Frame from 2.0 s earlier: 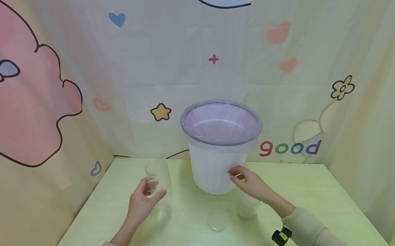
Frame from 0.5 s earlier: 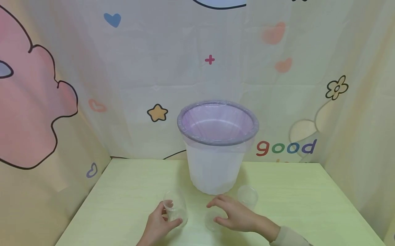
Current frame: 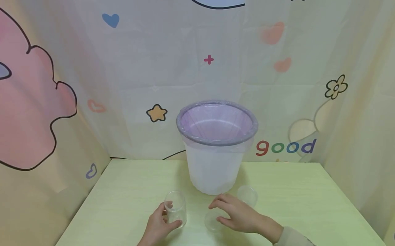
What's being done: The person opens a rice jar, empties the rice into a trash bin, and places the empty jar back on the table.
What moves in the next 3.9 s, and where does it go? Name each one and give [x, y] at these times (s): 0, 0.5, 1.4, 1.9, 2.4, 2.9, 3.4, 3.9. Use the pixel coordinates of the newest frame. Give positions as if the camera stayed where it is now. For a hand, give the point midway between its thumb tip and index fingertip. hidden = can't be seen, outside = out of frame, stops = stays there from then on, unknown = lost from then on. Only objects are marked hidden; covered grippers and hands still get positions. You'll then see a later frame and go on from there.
left hand: [180, 207] [179, 206] [170, 199] [171, 196] [176, 195] [183, 193] [198, 195] [210, 202]
right hand: [214, 208] [215, 208] [222, 201] [226, 196] [230, 192] [234, 187] stops

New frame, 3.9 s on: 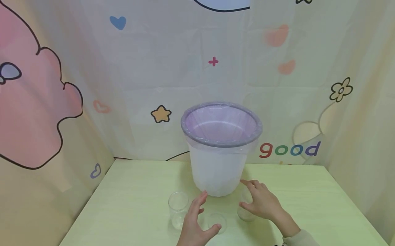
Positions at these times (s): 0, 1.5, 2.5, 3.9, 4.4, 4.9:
clear plastic rice jar: [247, 206] [246, 206] [236, 211] [222, 218] stops
clear round rice jar lid: [249, 197] [249, 197] [237, 202] [225, 210] stops
left hand: [214, 203] [217, 206] [221, 207] [225, 211] stops
right hand: [238, 187] [239, 192] [229, 197] [217, 205] stops

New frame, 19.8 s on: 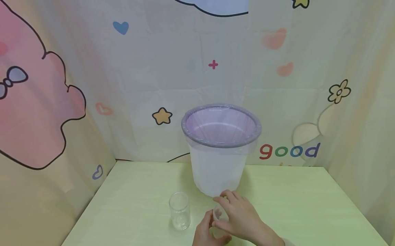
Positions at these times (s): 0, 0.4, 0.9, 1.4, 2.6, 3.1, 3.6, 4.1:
right hand: [213, 206] [213, 207] [215, 210] [217, 213] [215, 213] [215, 204] [214, 208] [214, 211]

